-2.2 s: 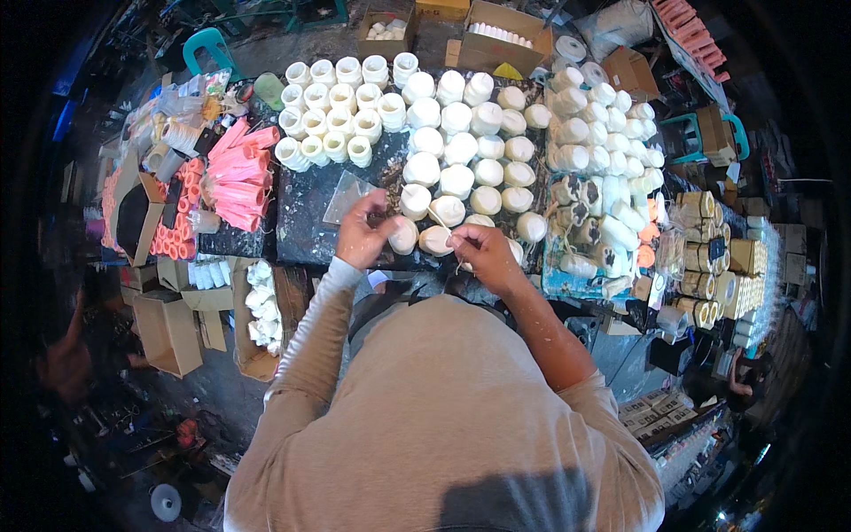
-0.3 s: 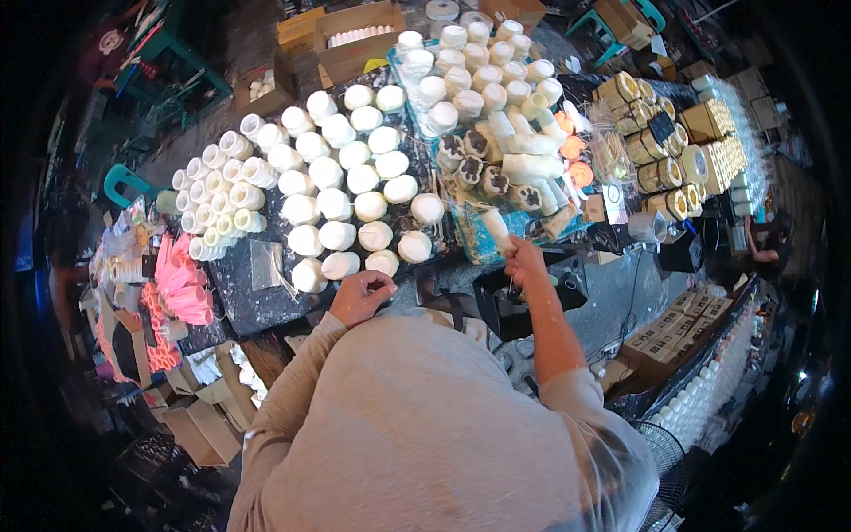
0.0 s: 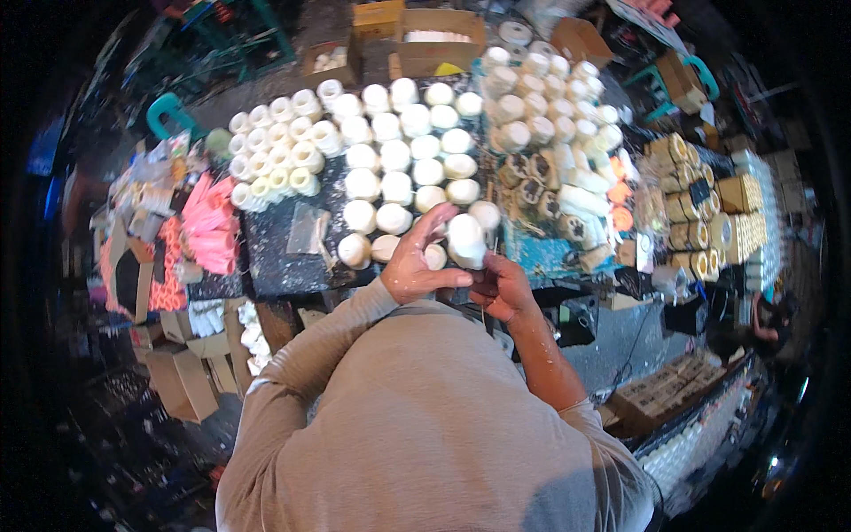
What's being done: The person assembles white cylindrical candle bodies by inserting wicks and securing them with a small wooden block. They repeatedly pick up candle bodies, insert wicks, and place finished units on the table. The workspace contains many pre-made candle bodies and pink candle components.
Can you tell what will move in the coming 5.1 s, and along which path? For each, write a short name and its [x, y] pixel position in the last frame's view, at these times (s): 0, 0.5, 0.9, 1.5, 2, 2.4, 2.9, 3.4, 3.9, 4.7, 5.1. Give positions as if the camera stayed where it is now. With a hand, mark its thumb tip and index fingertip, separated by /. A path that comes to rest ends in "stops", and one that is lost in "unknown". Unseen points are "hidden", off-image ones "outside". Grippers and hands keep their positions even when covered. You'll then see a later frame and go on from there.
white cylindrical candle mold: [465, 241] [276, 288] [246, 318] [244, 322] [247, 321] [243, 320] [245, 316] [241, 316] [239, 329] [257, 306] [280, 300]
left hand: [465, 276]/[449, 211] [335, 256]/[324, 242] [303, 285]/[285, 269] [301, 290]/[281, 269] [304, 292]/[283, 266] [299, 291]/[278, 267] [300, 289]/[278, 263] [296, 288]/[274, 266] [299, 291]/[277, 266] [259, 258]/[284, 244] [284, 261]/[298, 249]
right hand: [486, 248]/[473, 257] [381, 255]/[370, 244] [319, 294]/[301, 283] [325, 302]/[319, 296] [326, 303]/[316, 296] [319, 298]/[309, 287] [310, 299]/[305, 292] [302, 297]/[301, 291] [299, 297]/[297, 292] [293, 295]/[284, 290] [302, 285]/[299, 278]

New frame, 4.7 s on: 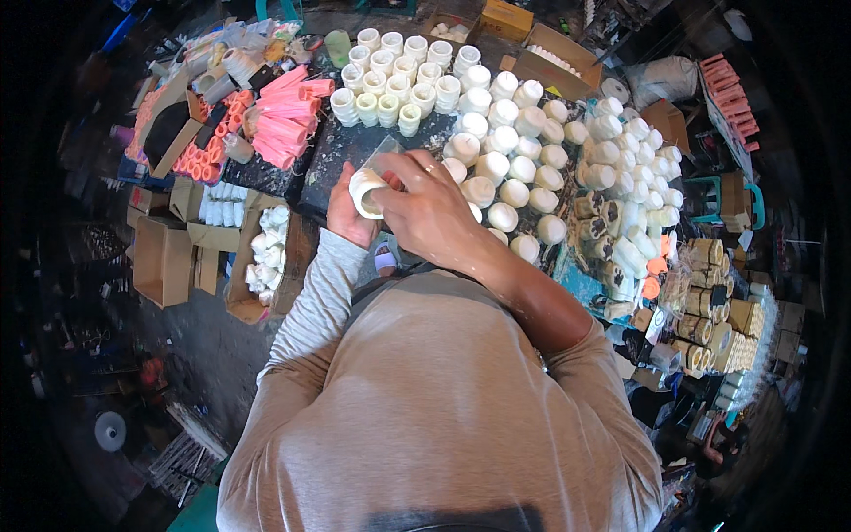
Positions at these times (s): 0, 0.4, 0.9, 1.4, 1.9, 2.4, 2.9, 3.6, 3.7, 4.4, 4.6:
white cylindrical candle mold: [368, 193] [380, 202] [388, 199] [390, 186] [383, 173] [380, 173] [398, 156] [396, 172] [403, 181] [436, 129] [432, 129]
left hand: [347, 160]/[381, 160] [365, 178]/[387, 173] [370, 178]/[392, 177] [361, 167]/[376, 165] [351, 162]/[378, 157] [347, 162]/[376, 155] [365, 151]/[376, 149] [371, 161]/[367, 157] [373, 170]/[373, 168] [391, 174]/[384, 171] [392, 168]/[385, 150]
right hand: [391, 206]/[386, 197] [387, 205]/[386, 197] [402, 203]/[392, 194] [394, 193]/[391, 170] [383, 181]/[387, 153] [379, 178]/[375, 156] [400, 165]/[399, 143] [433, 198]/[431, 195] [437, 204]/[434, 197] [445, 138]/[446, 118] [438, 133]/[439, 119]

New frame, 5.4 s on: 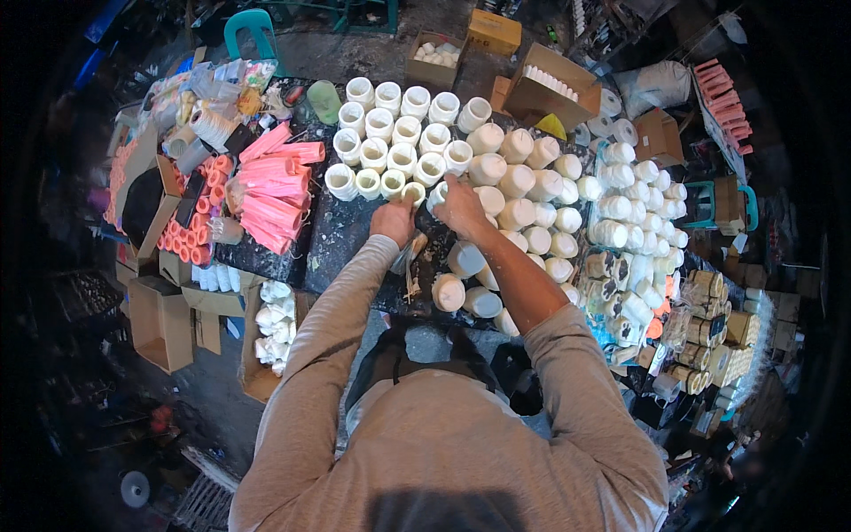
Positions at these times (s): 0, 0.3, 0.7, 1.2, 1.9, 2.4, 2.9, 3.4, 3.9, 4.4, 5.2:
white cylindrical candle mold: [564, 297] [564, 297] [564, 297] [564, 297] [564, 297] [564, 297] [564, 297] [564, 297] [564, 297] [571, 301] [584, 310]
small flat wooden stick: hidden hidden hidden hidden [619, 298] [622, 297] [604, 319] hidden hidden hidden hidden
white wick string: hidden hidden hidden hidden [602, 309] [609, 309] [602, 257] [589, 296] [599, 325] stops
left hand: [412, 211]/[411, 199] [410, 208]/[410, 194] [405, 211]/[400, 192] [432, 292]/[427, 275] [597, 311]/[600, 296] [611, 305]/[611, 302] [606, 246]/[606, 248] [592, 283]/[592, 285] [595, 310]/[594, 296] [598, 323]/[596, 320] [610, 340]/[619, 307]
right hand: [438, 209]/[447, 183] [442, 206]/[440, 185] [445, 233]/[452, 211] [581, 314]/[582, 314] [606, 310]/[608, 313] [604, 307]/[605, 311] [598, 322]/[595, 326] [597, 296]/[592, 297] [618, 332]/[610, 329] [626, 329]/[619, 325] [605, 325]/[595, 325]

